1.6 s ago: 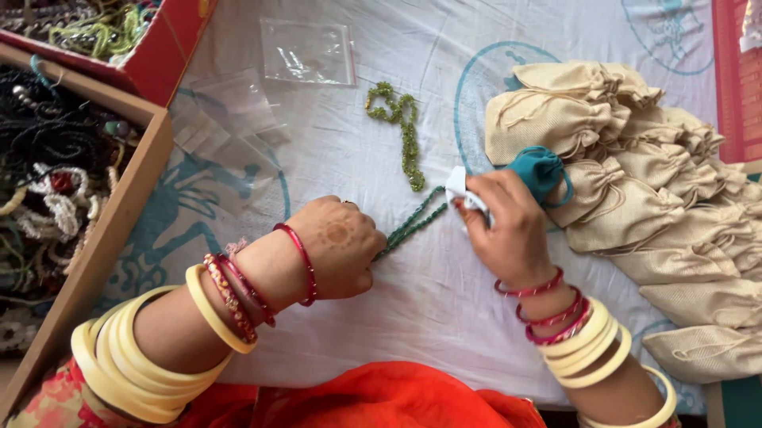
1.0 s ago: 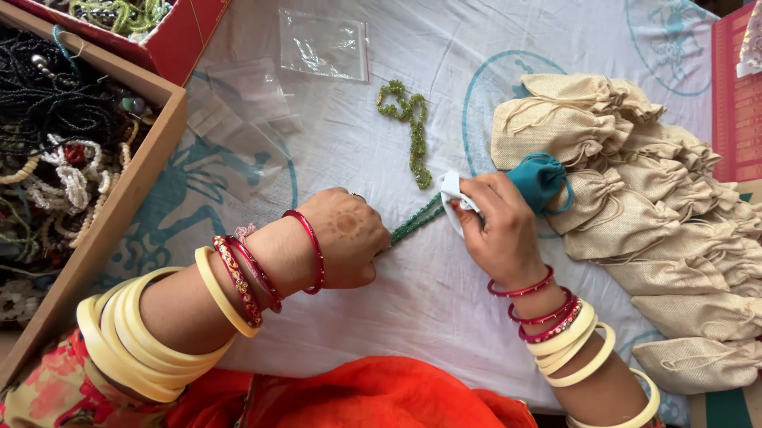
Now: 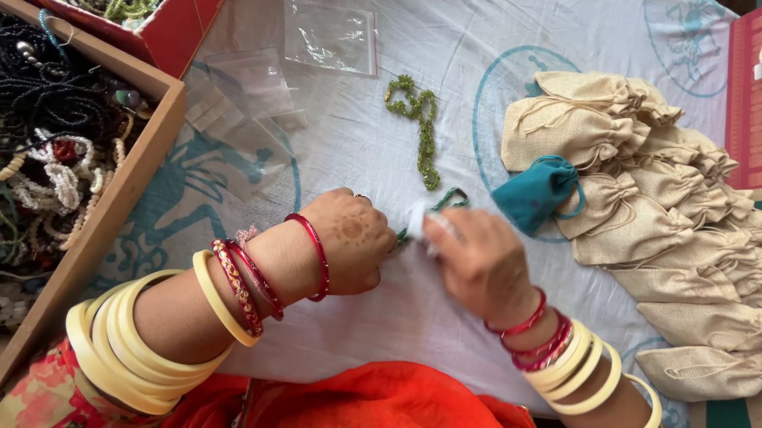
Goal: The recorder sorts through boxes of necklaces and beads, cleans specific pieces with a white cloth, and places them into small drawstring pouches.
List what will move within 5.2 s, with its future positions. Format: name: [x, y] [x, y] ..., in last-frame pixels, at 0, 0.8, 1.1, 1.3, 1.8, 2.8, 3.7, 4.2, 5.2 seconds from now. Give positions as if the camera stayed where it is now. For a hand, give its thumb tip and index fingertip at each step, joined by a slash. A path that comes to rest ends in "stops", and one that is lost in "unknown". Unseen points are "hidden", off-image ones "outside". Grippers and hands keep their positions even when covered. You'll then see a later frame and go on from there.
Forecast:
dark green bead necklace: [438, 209] [407, 211] [407, 202] [428, 203] [485, 185] [460, 177] [422, 188] [445, 194] [411, 235]
olive green bead necklace: [421, 121] [421, 121] [421, 121] [421, 121] [421, 121] [421, 121] [421, 121] [421, 121] [445, 4]
white cleaning cloth: [425, 224] [446, 194] [482, 174] [529, 164] [589, 155] [461, 214] [471, 151] [474, 147] [463, 216]
left hand: [365, 268]/[358, 260] [349, 261]/[351, 255] [344, 246]/[338, 237] [377, 252]/[372, 242] [502, 165]/[488, 170] [418, 239]/[414, 232] [378, 258]/[367, 244] [431, 244]/[403, 228] outside
right hand: [441, 251]/[421, 227] [459, 207]/[454, 187] [480, 172]/[477, 160] [538, 148]/[533, 138] [598, 145]/[605, 134] [462, 212]/[469, 195] [472, 164]/[480, 143] [471, 159]/[480, 139] [455, 218]/[460, 208]

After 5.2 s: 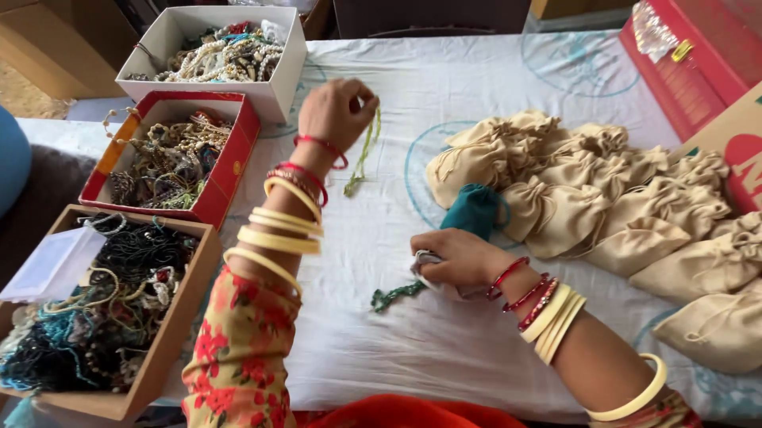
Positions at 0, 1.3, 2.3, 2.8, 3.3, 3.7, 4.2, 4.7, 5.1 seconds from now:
olive green bead necklace: [364, 152] [354, 223] [320, 238] [336, 235] [343, 238] [326, 245] [401, 234] [334, 237] [385, 231]
white cleaning cloth: [431, 269] hidden [349, 238] [363, 213] [404, 218] [360, 243] [343, 245] [410, 229] [322, 242]
left hand: [376, 101]/[366, 105] [347, 272]/[350, 272] [328, 245]/[320, 254] [324, 245]/[319, 258] [323, 246]/[317, 254] [324, 243]/[319, 246] [319, 242]/[314, 231] [300, 234]/[299, 232] [299, 238]/[300, 232]
right hand: [423, 272]/[429, 264] [373, 256]/[352, 238] [361, 245]/[330, 233] [374, 222]/[350, 206] [411, 222]/[386, 210] [375, 242]/[344, 245] [351, 248]/[322, 242] [426, 227]/[397, 233] [330, 248]/[305, 253]

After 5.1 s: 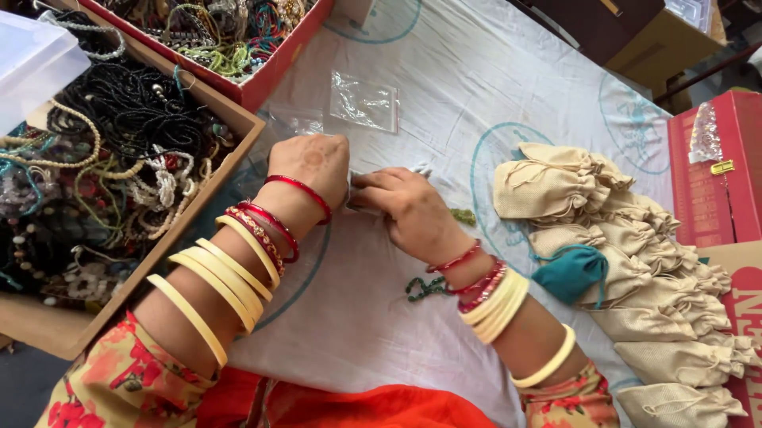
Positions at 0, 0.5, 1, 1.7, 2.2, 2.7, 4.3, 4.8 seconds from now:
olive green bead necklace: [462, 216] [388, 196] [355, 181] [398, 204] [411, 206] [404, 204] [412, 193] [412, 193]
white cleaning cloth: [369, 190] [457, 228] [380, 187] [507, 285] [503, 242] [483, 251] [483, 251] [471, 226]
left hand: [331, 168]/[332, 160] [326, 167]/[330, 167] [342, 169]/[335, 153] [330, 159]/[326, 155] [354, 162]/[342, 160] [383, 190]/[374, 181] unknown
right hand: [385, 205]/[355, 199] [482, 242]/[450, 232] [412, 201]/[374, 183] [528, 289]/[505, 278] [536, 242]/[518, 232] [516, 216]/[520, 211] [648, 304]/[662, 299] [485, 246]/[488, 216]

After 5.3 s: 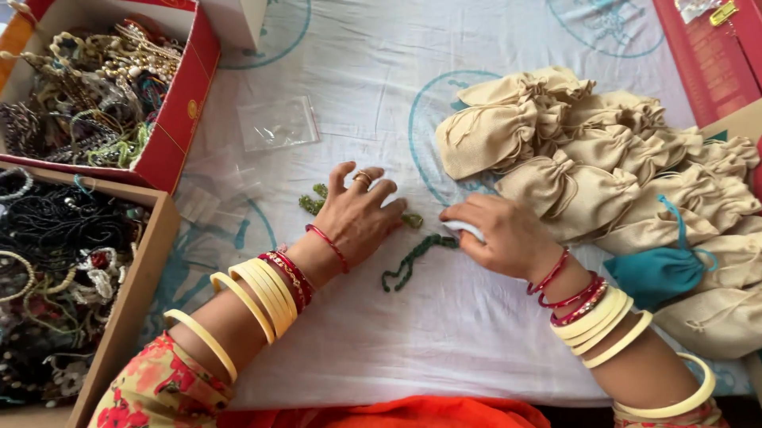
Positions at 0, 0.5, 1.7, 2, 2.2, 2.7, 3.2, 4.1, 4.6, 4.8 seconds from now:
olive green bead necklace: [357, 209] [344, 94] [359, 47] [391, 76] [388, 192] [383, 216] [410, 246] [411, 221] [417, 225] [419, 265]
white cleaning cloth: [464, 229] [448, 221] [440, 241] [439, 246] [443, 236] [378, 255] [425, 178] [404, 254] [417, 273] [419, 192]
left hand: [397, 223]/[403, 205] [309, 22]/[310, 12] outside [381, 68]/[362, 79] [404, 264]/[401, 261] [439, 352]/[431, 344] [435, 348]/[431, 335] [422, 343]/[420, 325] [420, 336]/[419, 324] [420, 337]/[419, 323]
right hand: [462, 227]/[446, 216] [453, 229]/[438, 219] [448, 249]/[428, 222] [467, 258]/[437, 224] [459, 243]/[443, 217] [402, 285]/[373, 273] [420, 184]/[406, 165] [417, 272]/[397, 269] [431, 303]/[408, 297] [420, 218]/[410, 207]

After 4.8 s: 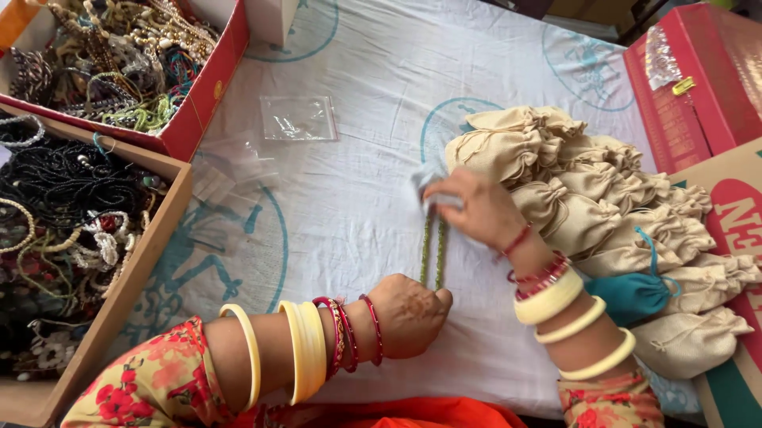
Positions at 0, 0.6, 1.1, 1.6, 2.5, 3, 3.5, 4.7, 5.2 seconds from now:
olive green bead necklace: [433, 250] [435, 248] [428, 212] [431, 204] [440, 202] [418, 181] [432, 187] [421, 207] [433, 204]
white cleaning cloth: [431, 188] [508, 251] [541, 236] stops
left hand: [428, 317]/[427, 305] [432, 325]/[419, 299] [409, 192]/[403, 193] [421, 196]/[421, 178] [429, 207]/[427, 202] [424, 193]/[427, 152] [430, 201]/[441, 195] [432, 221]/[421, 207] [416, 201]/[409, 173]
right hand: [436, 208]/[428, 197] [486, 254]/[484, 227] [448, 216]/[427, 189] [450, 192]/[442, 190] [435, 207]/[445, 203] [419, 232]/[426, 219] [435, 208]/[435, 205] [431, 213]/[430, 198] [436, 205]/[441, 194]

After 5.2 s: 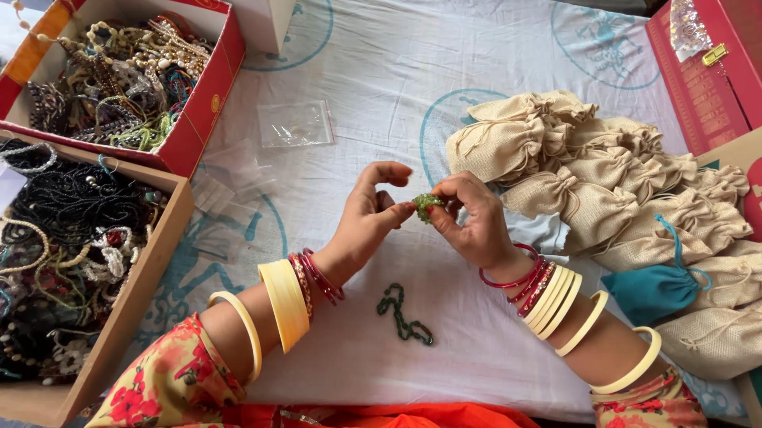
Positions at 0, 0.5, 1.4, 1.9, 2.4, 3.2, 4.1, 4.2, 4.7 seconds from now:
olive green bead necklace: [427, 207] [444, 197] [447, 199] [451, 193] [443, 202] [439, 215] [454, 211] [462, 204] [424, 226]
small clear zip bag: [294, 124] [294, 124] [300, 143] [294, 135] [381, 167] [406, 211] [410, 214] [411, 216] [411, 226]
left hand: [409, 205]/[401, 177] [346, 164]/[340, 136] [343, 160]/[332, 147] [334, 159]/[331, 144] [382, 179]/[384, 158] [415, 214]/[393, 201] [427, 235]/[425, 198] [428, 238]/[424, 205] [436, 250]/[434, 212]
right hand: [430, 207]/[435, 196] [457, 191]/[445, 179] [464, 183]/[436, 173] [495, 169]/[443, 167] [481, 177]/[431, 176] [420, 220]/[412, 205] [437, 215]/[436, 196] [444, 208]/[444, 189] [419, 240]/[412, 210]

